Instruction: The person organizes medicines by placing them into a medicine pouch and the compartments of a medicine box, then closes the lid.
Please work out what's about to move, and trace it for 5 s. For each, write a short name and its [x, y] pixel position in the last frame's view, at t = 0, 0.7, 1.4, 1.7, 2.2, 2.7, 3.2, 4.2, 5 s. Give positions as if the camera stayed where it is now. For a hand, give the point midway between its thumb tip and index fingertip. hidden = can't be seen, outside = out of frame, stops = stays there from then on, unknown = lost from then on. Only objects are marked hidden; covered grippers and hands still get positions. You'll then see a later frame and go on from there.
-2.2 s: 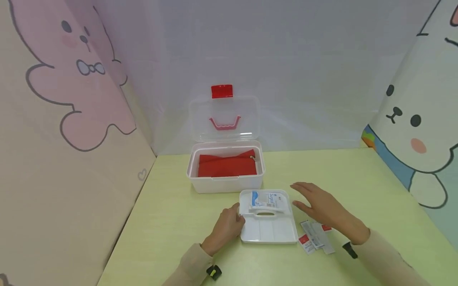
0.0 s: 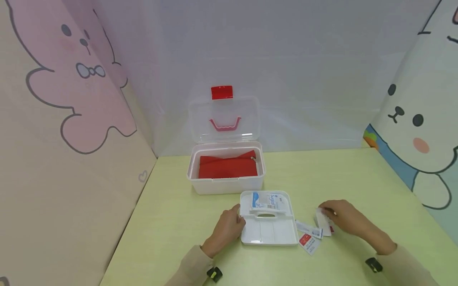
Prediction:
plain white bandage strip: [323, 222] [302, 206] [269, 225] [268, 229] stops
blue-printed bandage strip: [310, 230] [310, 230] [310, 230] [310, 230] [310, 230] [310, 230] [310, 230] [299, 225] [300, 224]
right hand: [319, 212] [305, 198] [271, 216] [269, 220] [269, 220] [286, 209] [305, 213] [299, 223] [300, 224]

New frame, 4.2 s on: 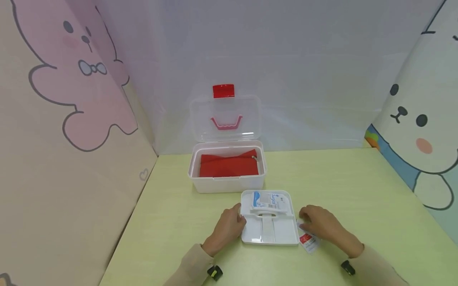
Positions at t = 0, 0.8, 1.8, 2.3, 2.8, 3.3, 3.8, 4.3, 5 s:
blue-printed bandage strip: [301, 225] [301, 223] [297, 207] [271, 222] [268, 230] stops
right hand: [300, 223] [301, 224] [296, 195] [271, 211] [265, 220] [264, 218] [273, 207] [294, 205] [304, 228]

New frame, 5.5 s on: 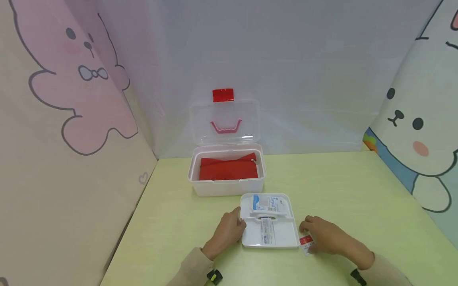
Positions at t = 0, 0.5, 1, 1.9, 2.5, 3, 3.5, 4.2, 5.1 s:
red and white wipe sachet: [307, 244] [308, 243] [313, 234] [274, 217] [257, 232] [254, 236] stops
right hand: [304, 244] [305, 242] [310, 229] [275, 214] [255, 226] [252, 230] [252, 229] [286, 207] [322, 229]

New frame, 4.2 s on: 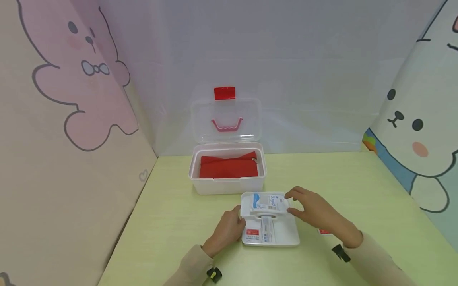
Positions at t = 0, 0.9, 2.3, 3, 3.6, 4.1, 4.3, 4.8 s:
red and white wipe sachet: [325, 231] [324, 227] [326, 227] [310, 210] [288, 227] [284, 237] stops
right hand: [286, 206] [322, 228] [326, 222] [314, 207] [291, 221] [285, 229] stops

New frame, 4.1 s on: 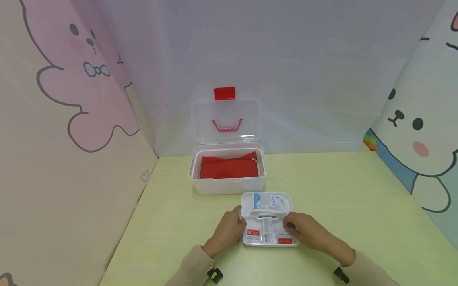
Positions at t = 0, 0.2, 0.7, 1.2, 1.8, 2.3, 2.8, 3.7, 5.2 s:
white compartment tray: [270, 218] [269, 219] [270, 219] [269, 219] [272, 221] [279, 221] [282, 223] [278, 228] [277, 224]
blue and white surgical dressing packet: [270, 203] [270, 203] [270, 203] [270, 203] [273, 204] [275, 205] [274, 207] [265, 217] [262, 218]
blue-printed bandage strip: [268, 230] [268, 230] [268, 230] [268, 230] [272, 232] [280, 232] [287, 233] [294, 232] [290, 225]
red and white wipe sachet: [253, 235] [253, 235] [253, 235] [253, 235] [256, 236] [267, 241] [276, 244] [293, 249] [294, 241]
red and white wipe sachet: [285, 238] [284, 237] [284, 237] [284, 237] [287, 240] [297, 236] [303, 231] [299, 219] [289, 211]
left hand: [242, 213] [242, 213] [242, 212] [242, 216] [246, 225] [250, 232] [258, 240] [277, 259] [246, 214]
right hand: [285, 229] [285, 230] [285, 227] [295, 221] [298, 226] [302, 219] [302, 212] [285, 201] [301, 217]

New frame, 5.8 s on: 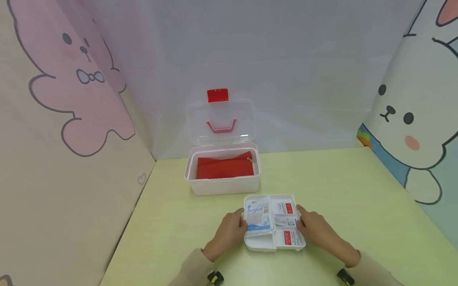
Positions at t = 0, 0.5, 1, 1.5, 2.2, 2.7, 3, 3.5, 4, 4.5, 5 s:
white compartment tray: [274, 222] [272, 216] [252, 187] [228, 163] [213, 153] [210, 158] [210, 160] [210, 160] [209, 161] [210, 164] [210, 165]
blue and white surgical dressing packet: [258, 216] [254, 210] [234, 182] [213, 160] [199, 150] [198, 153] [199, 157] [198, 157] [196, 159] [198, 161] [198, 162]
blue-printed bandage strip: [286, 222] [287, 214] [267, 184] [242, 161] [224, 151] [221, 156] [221, 158] [220, 158] [219, 160] [220, 163] [220, 164]
red and white wipe sachet: [292, 238] [294, 233] [274, 202] [248, 176] [229, 163] [225, 167] [225, 169] [225, 169] [223, 171] [224, 174] [224, 176]
red and white wipe sachet: [285, 208] [286, 199] [267, 170] [244, 150] [229, 143] [226, 147] [226, 149] [225, 149] [225, 151] [225, 155] [225, 156]
left hand: [245, 216] [239, 212] [220, 186] [198, 163] [188, 150] [187, 154] [186, 158] [186, 158] [185, 160] [187, 163] [187, 164]
right hand: [298, 215] [299, 204] [279, 176] [255, 154] [234, 148] [229, 152] [229, 154] [229, 154] [228, 157] [228, 160] [229, 163]

